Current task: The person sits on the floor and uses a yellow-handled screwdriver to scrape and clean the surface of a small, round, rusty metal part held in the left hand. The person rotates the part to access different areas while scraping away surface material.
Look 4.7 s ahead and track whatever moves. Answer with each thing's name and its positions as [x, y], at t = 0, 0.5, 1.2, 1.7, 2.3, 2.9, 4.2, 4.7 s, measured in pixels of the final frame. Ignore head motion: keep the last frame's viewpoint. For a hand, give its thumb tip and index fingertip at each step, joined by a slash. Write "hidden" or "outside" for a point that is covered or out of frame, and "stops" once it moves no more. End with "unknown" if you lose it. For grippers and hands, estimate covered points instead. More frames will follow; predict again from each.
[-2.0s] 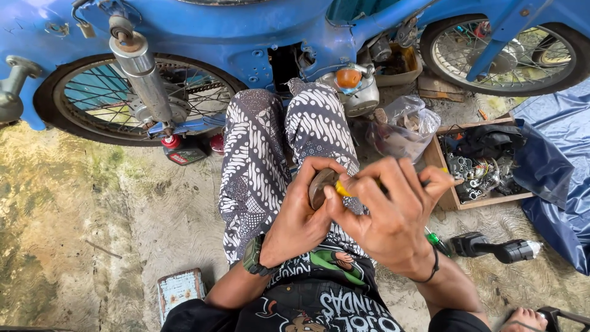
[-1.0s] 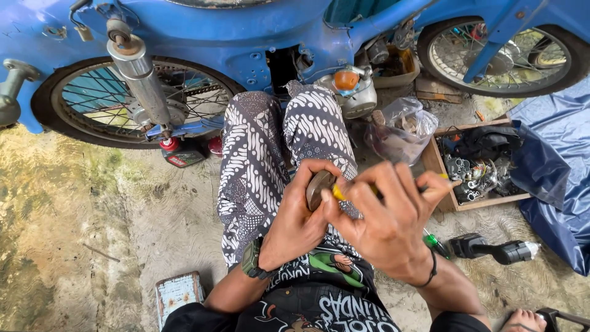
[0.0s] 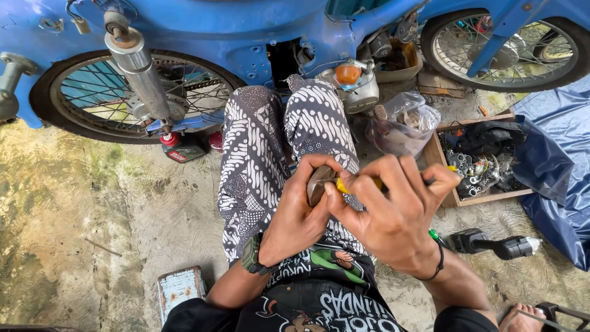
yellow-handled screwdriver: [379, 183] [378, 186] [374, 188] [372, 185] [370, 178] [367, 168] [365, 180] [367, 176]
left hand: [335, 182]/[340, 173] [334, 184]/[338, 172] [329, 187]/[333, 171] [328, 185]/[333, 170] [328, 177]/[324, 158] [322, 186]/[336, 158] [302, 167]/[331, 161] [299, 167]/[327, 160]
right hand: [324, 182]/[355, 195] [323, 189]/[348, 192] [319, 192]/[346, 195] [319, 190]/[344, 193] [333, 176]/[353, 179] [333, 163]/[353, 169] [316, 180]/[339, 190] [317, 176]/[347, 183]

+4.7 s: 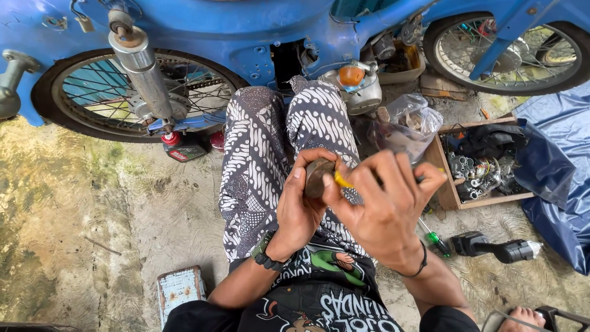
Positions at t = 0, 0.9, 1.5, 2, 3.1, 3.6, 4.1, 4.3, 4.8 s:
small round rusty metal part: [318, 176] [317, 176] [315, 175] [313, 176] [320, 160] [326, 136] [316, 122] [303, 115] [299, 134]
yellow-handled screwdriver: [372, 179] [368, 179] [368, 179] [362, 176] [363, 167] [361, 161] [353, 161] [368, 148] [365, 140]
left hand: [302, 169]/[331, 161] [303, 168]/[331, 162] [300, 167]/[328, 160] [297, 169]/[324, 159] [296, 130]/[328, 150] [328, 141]/[330, 113] [293, 104]/[322, 94] [276, 95]/[308, 92] [278, 114]/[304, 111]
right hand: [321, 178]/[351, 186] [321, 173]/[345, 189] [318, 177]/[346, 184] [324, 168]/[347, 176] [337, 165]/[343, 157] [341, 147]/[336, 152] [330, 156]/[327, 150] [373, 149]/[357, 147] [340, 139]/[340, 127]

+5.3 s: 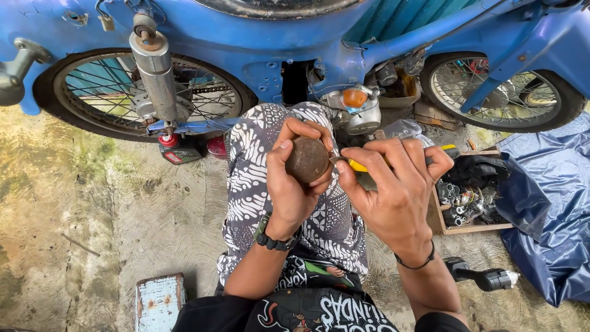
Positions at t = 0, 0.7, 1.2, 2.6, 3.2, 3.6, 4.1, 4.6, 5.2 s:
small round rusty metal part: [307, 160] [309, 168] [313, 175] [307, 174] [306, 176] stops
yellow-handled screwdriver: [380, 161] [388, 167] [393, 175] [383, 182] [385, 183] [388, 182] [388, 184] [388, 184] [384, 181]
left hand: [292, 140]/[314, 143] [295, 147]/[313, 151] [297, 154]/[317, 157] [287, 154]/[307, 156] stops
right hand: [337, 159]/[345, 156] [333, 168]/[344, 180] [338, 169]/[349, 187] [329, 176]/[340, 196] [329, 179]/[337, 193] [331, 176]/[340, 191] [330, 181]/[339, 196] [329, 179]/[338, 192] [330, 182]/[338, 187]

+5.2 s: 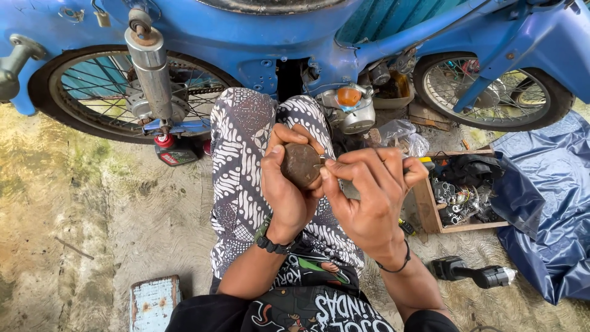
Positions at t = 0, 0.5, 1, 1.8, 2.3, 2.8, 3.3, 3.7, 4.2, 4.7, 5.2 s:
small round rusty metal part: [301, 166] [302, 164] [300, 165] [299, 167] [302, 167] [301, 168] [307, 167] [302, 163] [314, 165] [313, 166] [318, 170]
left hand: [280, 146]/[301, 148] [281, 145]/[301, 147] [279, 145]/[298, 146] [278, 149]/[296, 149] [281, 147]/[300, 150] [282, 147]/[302, 152] [288, 140]/[307, 148] [281, 147]/[307, 148] [298, 151]/[320, 150] [298, 153]/[318, 151] [307, 156]/[326, 155]
right hand: [323, 169]/[331, 175] [327, 166]/[340, 175] [326, 171]/[334, 178] [322, 172]/[334, 180] [328, 168]/[337, 177] [328, 168]/[339, 176] [325, 171]/[335, 178] [337, 163]/[346, 173] [331, 161]/[341, 169] [322, 168]/[331, 177] [334, 159]/[343, 170]

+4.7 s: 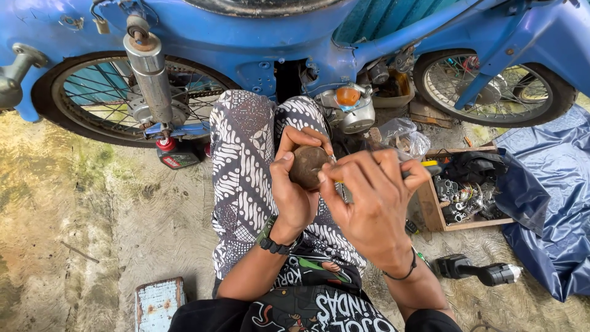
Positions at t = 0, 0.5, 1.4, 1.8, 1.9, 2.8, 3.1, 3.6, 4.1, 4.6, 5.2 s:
yellow-handled screwdriver: [376, 173] [377, 169] [369, 184] [378, 175] [376, 176] [377, 173] [380, 172] [375, 177] [372, 180] [372, 173] [370, 175]
left hand: [294, 155]/[314, 152] [303, 158]/[322, 156] [295, 160]/[315, 158] [300, 163]/[318, 159] [295, 165]/[314, 159] [294, 160]/[314, 156] [291, 162]/[313, 157] [289, 161]/[309, 156] [291, 165]/[309, 160] stops
right hand: [318, 170]/[328, 178] [330, 160]/[340, 172] [310, 185]/[320, 190] [328, 166]/[336, 179] [321, 171]/[332, 183] [323, 169]/[332, 179] [327, 164]/[341, 174] [317, 176]/[335, 181] [311, 180]/[328, 186] [324, 165]/[335, 176] [323, 169]/[334, 176]

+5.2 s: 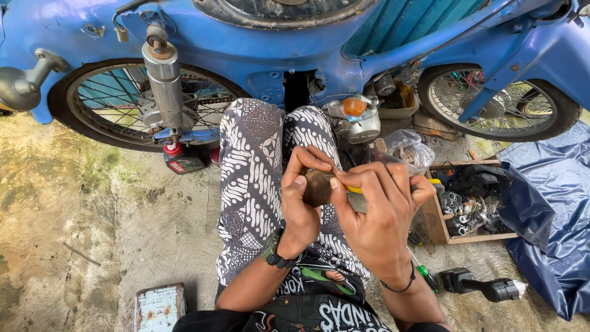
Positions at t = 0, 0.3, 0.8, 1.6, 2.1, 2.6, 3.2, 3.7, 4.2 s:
small round rusty metal part: [318, 187] [318, 188] [330, 184] [331, 192] [338, 196] [338, 198] [332, 197] [333, 195] [330, 190]
yellow-handled screwdriver: [380, 186] [379, 185] [381, 180] [388, 185] [399, 187] [396, 189] [391, 193] stops
left hand: [306, 175]/[325, 173] [307, 177]/[325, 172] [347, 189]/[348, 164] [350, 182]/[348, 176] [356, 187]/[356, 180] [355, 210]/[354, 186] [329, 174]/[340, 185] [327, 174]/[340, 180] [321, 171]/[334, 175]
right hand: [334, 178]/[344, 186] [335, 175]/[344, 183] [350, 172]/[356, 178] [354, 177]/[362, 187] [360, 181]/[368, 188] [360, 182]/[368, 190] [348, 189]/[358, 195] [341, 198]/[355, 202] [337, 194]/[349, 203]

